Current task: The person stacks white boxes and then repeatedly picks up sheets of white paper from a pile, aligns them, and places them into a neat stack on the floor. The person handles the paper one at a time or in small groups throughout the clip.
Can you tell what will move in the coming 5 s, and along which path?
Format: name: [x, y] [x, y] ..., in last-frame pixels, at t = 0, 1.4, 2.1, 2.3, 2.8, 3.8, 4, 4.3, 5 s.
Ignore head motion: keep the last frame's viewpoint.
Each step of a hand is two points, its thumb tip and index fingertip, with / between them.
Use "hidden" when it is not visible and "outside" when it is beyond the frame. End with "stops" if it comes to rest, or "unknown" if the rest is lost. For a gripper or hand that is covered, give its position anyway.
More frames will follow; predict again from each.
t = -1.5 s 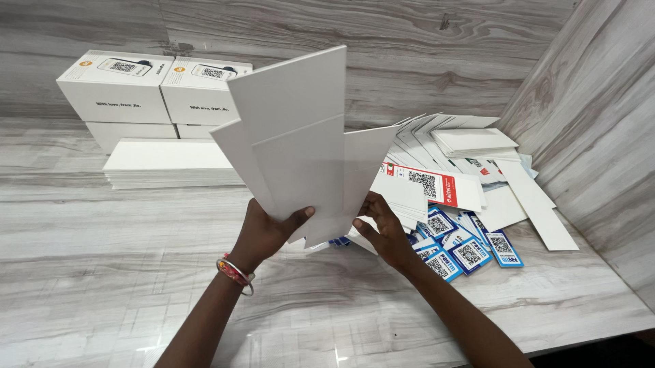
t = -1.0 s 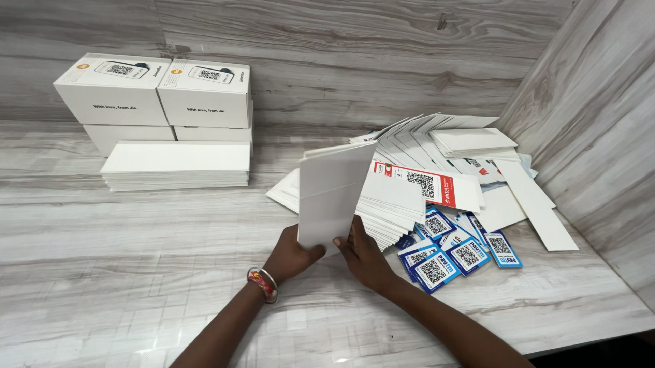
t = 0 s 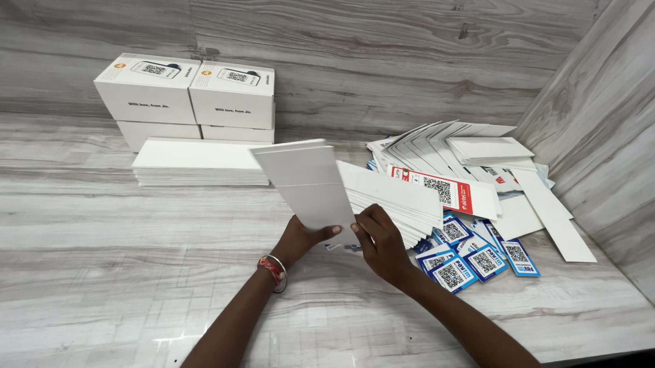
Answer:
bunch of long white paper sheets: [309, 192] [203, 154] stops
bunch of long white paper sheets: [389, 192] [389, 192] [369, 204] [358, 228] [360, 241] [362, 243] [362, 239] [352, 217] [337, 195]
left hand: [339, 229]/[334, 219] [320, 212]/[308, 212] [328, 235]/[341, 208] [337, 249]/[352, 232] [334, 254]/[356, 231] [341, 255]/[359, 235] [345, 250]/[357, 234] [326, 224]/[332, 212] [327, 213]/[315, 191]
right hand: [353, 226]/[353, 223] [247, 174]/[243, 177] [368, 202]/[372, 199] [385, 199]/[390, 191] [381, 211]/[376, 196] [365, 220]/[374, 217] [366, 220]/[371, 215] [420, 178]/[401, 188] [348, 231]/[364, 199]

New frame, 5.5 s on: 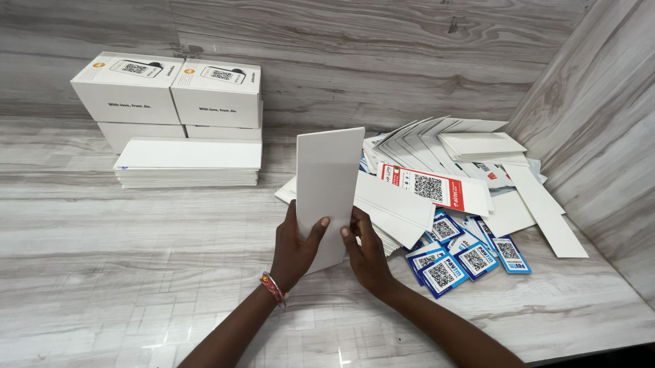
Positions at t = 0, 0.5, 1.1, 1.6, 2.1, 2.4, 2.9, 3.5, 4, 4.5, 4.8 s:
bunch of long white paper sheets: [326, 196] [255, 168] [186, 150] stops
bunch of long white paper sheets: [387, 206] [387, 206] [387, 206] [387, 206] [387, 206] [387, 206] [363, 201] [339, 230] [331, 235] [288, 181] [298, 197]
left hand: [328, 218]/[315, 203] [269, 183]/[258, 169] [139, 188]/[119, 185] [125, 161]/[96, 159] [116, 158]/[112, 155] [118, 153]/[90, 151] [323, 238]/[344, 211] [321, 258]/[352, 230] [332, 252]/[345, 236] [297, 203]/[286, 189] [306, 212]/[294, 198]
right hand: [343, 229]/[346, 211] [316, 208]/[315, 199] [240, 167]/[242, 173] [247, 167]/[239, 159] [270, 181]/[267, 173] [283, 182]/[279, 165] [356, 206]/[364, 192] [375, 207]/[369, 210] [366, 207]/[354, 203] [336, 221]/[334, 192] [319, 248]/[323, 217]

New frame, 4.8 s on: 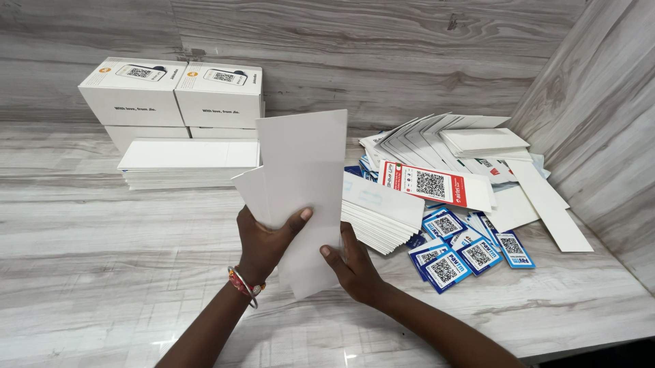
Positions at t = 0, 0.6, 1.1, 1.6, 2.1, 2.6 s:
bunch of long white paper sheets: [301, 199] [333, 206] [278, 196] [186, 156] stops
left hand: [309, 213]/[297, 200] [335, 236]/[331, 226] [293, 211]/[291, 208] [262, 208]/[262, 210] [271, 217]/[269, 210] [271, 220]/[270, 214]
right hand: [323, 249]/[326, 218] [330, 256]/[351, 212] [317, 238]/[326, 243] [259, 172]/[255, 168] [237, 166]/[236, 171] [238, 169]/[237, 173]

